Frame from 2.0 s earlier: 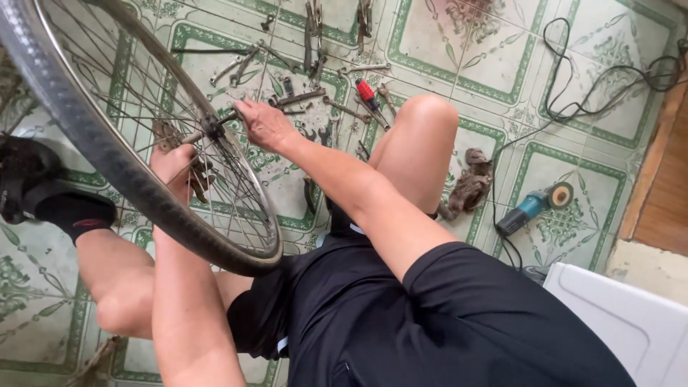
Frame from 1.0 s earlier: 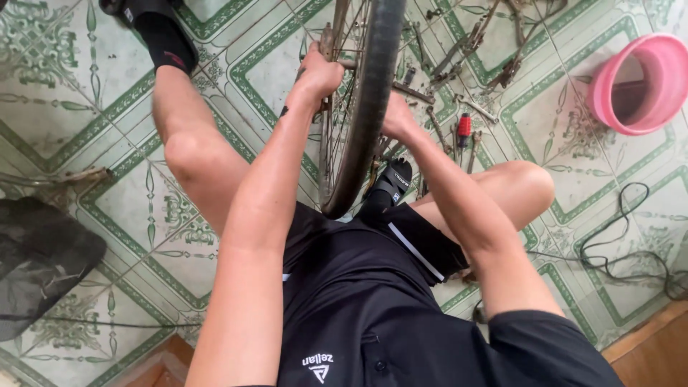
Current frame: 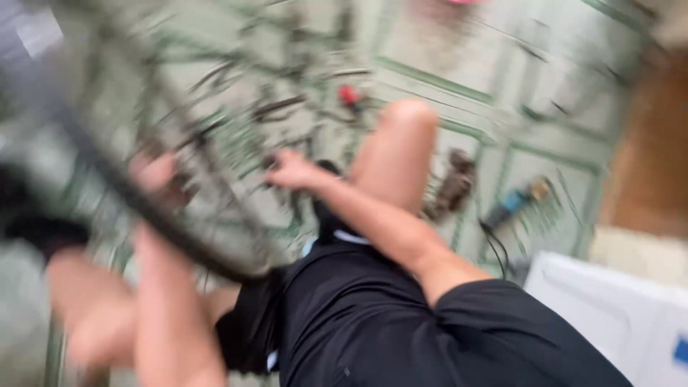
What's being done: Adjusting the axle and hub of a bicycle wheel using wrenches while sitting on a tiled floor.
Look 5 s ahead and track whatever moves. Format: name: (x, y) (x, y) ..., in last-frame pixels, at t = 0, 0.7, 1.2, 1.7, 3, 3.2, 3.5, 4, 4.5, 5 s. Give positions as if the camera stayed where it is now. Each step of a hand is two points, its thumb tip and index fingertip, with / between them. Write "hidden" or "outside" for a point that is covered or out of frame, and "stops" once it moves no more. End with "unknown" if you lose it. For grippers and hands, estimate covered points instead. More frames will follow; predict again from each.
bicycle wheel: (156, 145) (179, 185) (122, 124) (139, 149) (149, 160) (147, 163) (158, 155) (158, 152) (160, 147) (157, 156)
metal combination wrench: (273, 163) (245, 206) (254, 123) (241, 127) (211, 129) (212, 126) (239, 162) (238, 123) (228, 122) (243, 149)
rusty locking pliers: (163, 170) (156, 163) (148, 157) (150, 164) (159, 169) (158, 170) (160, 167) (164, 162) (168, 158) hidden
left hand: (149, 184)/(146, 173) (136, 145)/(150, 143) (136, 161)/(150, 154) (166, 160)/(158, 151) (154, 167)/(153, 164) (141, 168)/(144, 167) (151, 153)/(158, 154) (167, 151)/(165, 160) (168, 146)/(169, 153) (167, 142)/(171, 145)
right hand: (266, 178)/(265, 165) (243, 215)/(239, 202) (248, 134)/(249, 128) (237, 131)/(234, 128) (210, 127)/(199, 114) (214, 122)/(192, 110) (245, 169)/(255, 173) (235, 128)/(230, 118) (220, 121)/(223, 118) (221, 142)/(227, 153)

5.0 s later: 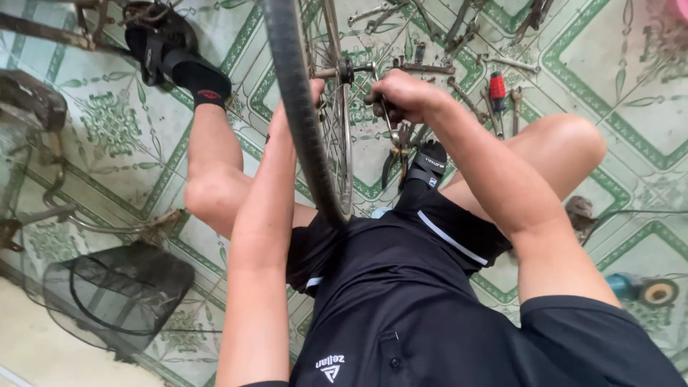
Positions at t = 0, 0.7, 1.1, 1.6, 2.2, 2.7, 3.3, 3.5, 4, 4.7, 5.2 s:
bicycle wheel: (312, 77) (319, 83) (325, 79) (328, 82) (327, 81) (327, 86) (353, 79) (338, 85) (329, 82) (328, 78) (321, 80)
metal combination wrench: (385, 108) (373, 88) (393, 102) (381, 125) (388, 95) (382, 95) (404, 62) (386, 72) (377, 89) (393, 100) (415, 105)
left hand: (326, 69)/(326, 73) (315, 69)/(321, 73) (323, 69)/(316, 59) (334, 75)/(312, 60) (327, 71)/(316, 60) (325, 71)/(322, 65) (333, 77)/(312, 52) (340, 72)/(319, 59) (327, 72)/(317, 62) (321, 63)/(325, 59) (317, 69)/(320, 73)
right hand: (371, 91)/(370, 104) (365, 91)/(373, 83) (374, 90)/(377, 101) (368, 114)/(373, 120) (381, 106)/(384, 96) (375, 102)/(381, 94) (386, 65)/(390, 71) (390, 87)/(400, 93) (370, 88)/(371, 81) (379, 89)/(382, 100) (405, 102)/(405, 98)

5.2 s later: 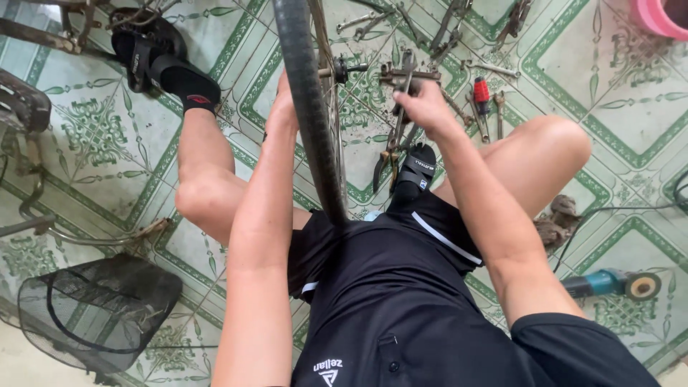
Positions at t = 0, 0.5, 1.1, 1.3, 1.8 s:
bicycle wheel: (312, 75) (299, 77) (304, 66) stops
metal combination wrench: (404, 97) (384, 130) (387, 114) (391, 108) (388, 124)
rusty locking pliers: hidden (303, 95) (301, 81) (306, 81) (304, 74)
left hand: (308, 63)/(311, 68) (309, 69)/(310, 66) (313, 81)/(307, 74) (320, 81)/(313, 65) (320, 71)/(313, 68)
right hand: (395, 94)/(395, 91) (375, 125)/(376, 123) (368, 106)/(367, 108) (372, 103)/(372, 105) (367, 114)/(363, 120)

